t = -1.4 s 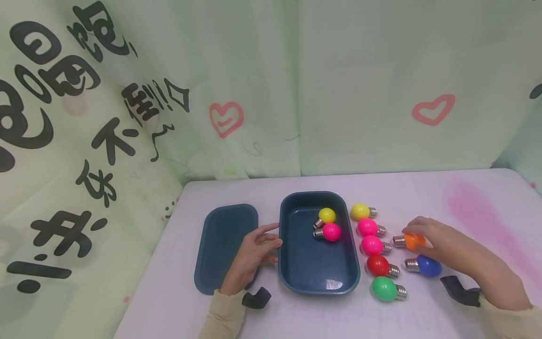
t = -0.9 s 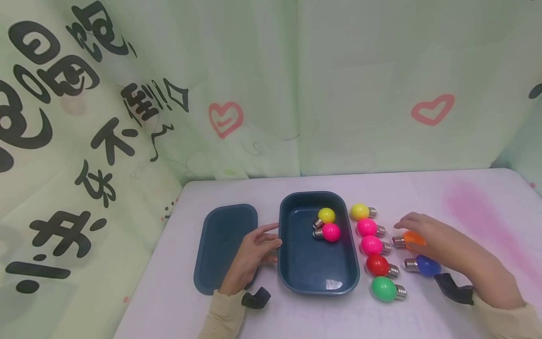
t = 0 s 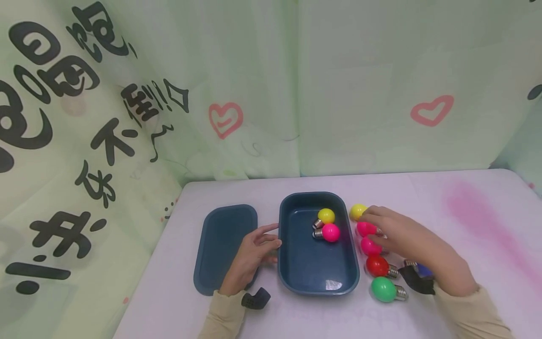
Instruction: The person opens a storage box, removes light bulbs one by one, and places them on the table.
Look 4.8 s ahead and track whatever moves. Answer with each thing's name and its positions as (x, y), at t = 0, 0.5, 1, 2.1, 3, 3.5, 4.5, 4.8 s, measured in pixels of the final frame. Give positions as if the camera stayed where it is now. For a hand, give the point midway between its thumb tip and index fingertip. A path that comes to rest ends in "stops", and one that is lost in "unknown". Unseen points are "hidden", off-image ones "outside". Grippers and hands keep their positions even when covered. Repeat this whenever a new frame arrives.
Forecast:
pink light bulb: (327, 233) (327, 233) (327, 233) (326, 236) (329, 231) (340, 222) (375, 218) (384, 218)
right hand: (368, 234) (353, 231) (342, 231) (332, 237) (336, 234) (350, 228) (381, 226) (387, 226)

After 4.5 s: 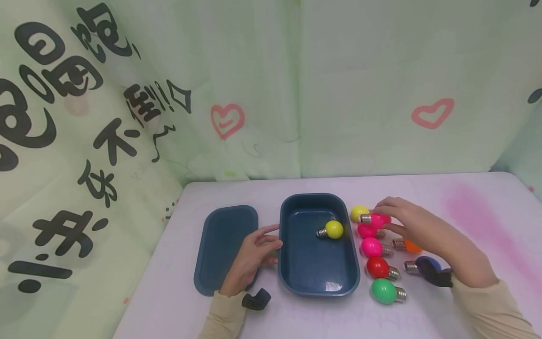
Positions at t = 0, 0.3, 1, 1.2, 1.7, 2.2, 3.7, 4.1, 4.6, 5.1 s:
pink light bulb: (376, 219) (385, 219) (396, 221) stops
right hand: (382, 228) (388, 228) (398, 228) (399, 229) (400, 228) (394, 224) (346, 225) (339, 226) (335, 228) (333, 233)

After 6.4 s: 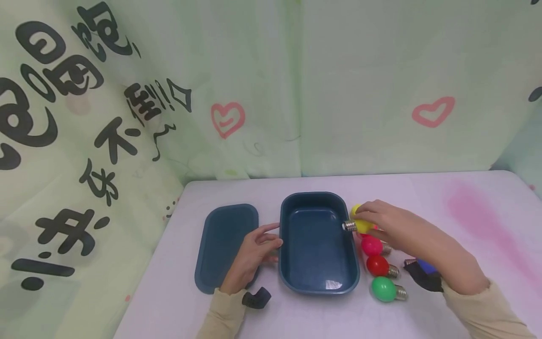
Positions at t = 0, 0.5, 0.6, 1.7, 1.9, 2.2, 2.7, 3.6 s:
yellow light bulb: (360, 225) (379, 232) (384, 235) (414, 264) (417, 268) (421, 273) (422, 280) (422, 284)
right hand: (367, 232) (384, 240) (388, 242) (418, 272) (421, 275) (423, 280) (424, 287) (421, 289)

